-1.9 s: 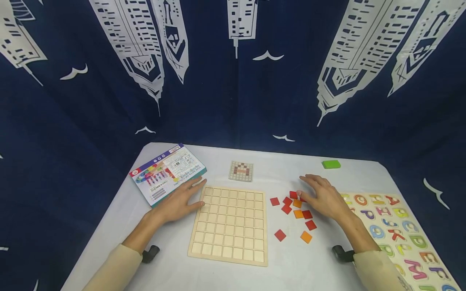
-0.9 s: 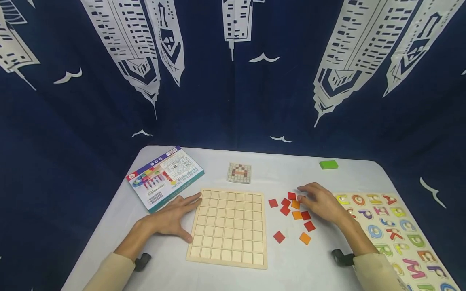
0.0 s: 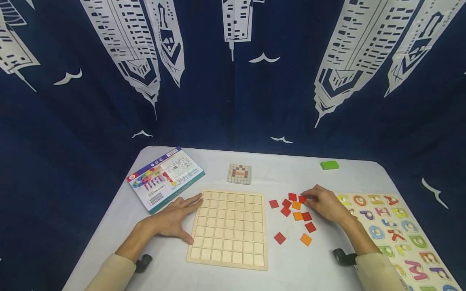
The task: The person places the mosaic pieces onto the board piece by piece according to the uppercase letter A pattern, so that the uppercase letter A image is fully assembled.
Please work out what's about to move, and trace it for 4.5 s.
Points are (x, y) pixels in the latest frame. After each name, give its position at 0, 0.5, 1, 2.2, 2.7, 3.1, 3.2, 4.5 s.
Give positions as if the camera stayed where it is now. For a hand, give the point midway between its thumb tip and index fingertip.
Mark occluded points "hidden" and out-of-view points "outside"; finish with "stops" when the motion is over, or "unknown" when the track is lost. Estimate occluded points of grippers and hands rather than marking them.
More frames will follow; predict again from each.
red square mosaic tile: (302, 200) (302, 199) (303, 200) (293, 197) (286, 197) (276, 196) (273, 196) (245, 198)
right hand: (308, 199) (308, 199) (307, 199) (299, 195) (290, 195) (281, 195) (278, 194) (250, 196)

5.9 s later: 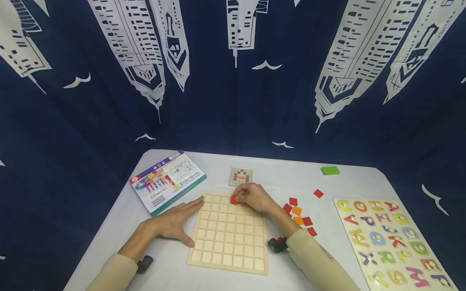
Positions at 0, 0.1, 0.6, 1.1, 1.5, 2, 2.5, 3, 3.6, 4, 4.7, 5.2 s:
right hand: (240, 198) (239, 198) (239, 198) (239, 199) (239, 198) (240, 199) (239, 199) (240, 199) (240, 199) (240, 199) (248, 199) (265, 200)

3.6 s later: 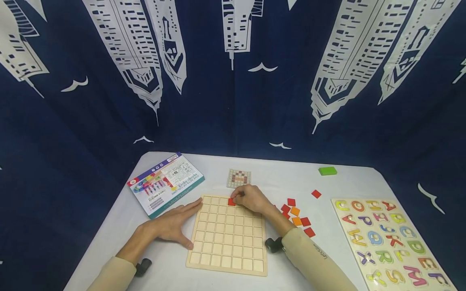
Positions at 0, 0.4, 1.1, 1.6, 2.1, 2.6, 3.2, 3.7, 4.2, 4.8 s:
right hand: (238, 200) (238, 200) (246, 200) (263, 200) (276, 203) (290, 199) stops

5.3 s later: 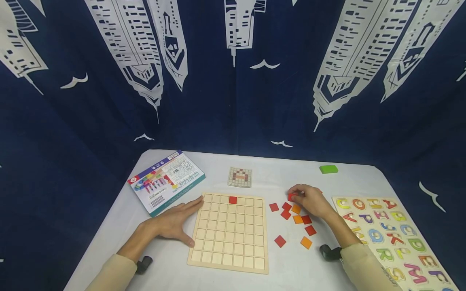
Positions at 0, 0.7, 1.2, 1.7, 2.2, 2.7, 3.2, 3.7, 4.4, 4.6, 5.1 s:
red square mosaic tile: (291, 197) (286, 196) (284, 194) (280, 194) (276, 192) (264, 191) (253, 192) (240, 199) (227, 205) (225, 206) (223, 206)
right hand: (295, 196) (291, 193) (289, 192) (285, 191) (279, 190) (269, 189) (257, 190) (245, 196) (231, 202) (229, 202) (227, 204)

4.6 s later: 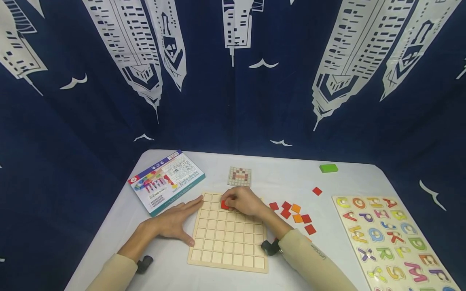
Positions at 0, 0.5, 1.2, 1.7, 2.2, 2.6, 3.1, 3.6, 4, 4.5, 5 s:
right hand: (229, 202) (227, 203) (227, 204) (227, 204) (227, 204) (228, 204) (228, 204) (227, 204) (228, 202) (233, 202) (242, 204)

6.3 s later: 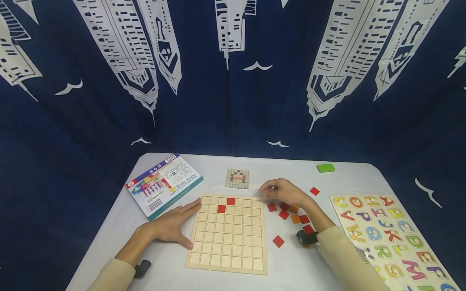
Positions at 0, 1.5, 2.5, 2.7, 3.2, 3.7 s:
right hand: (266, 195) (295, 190) (319, 189) stops

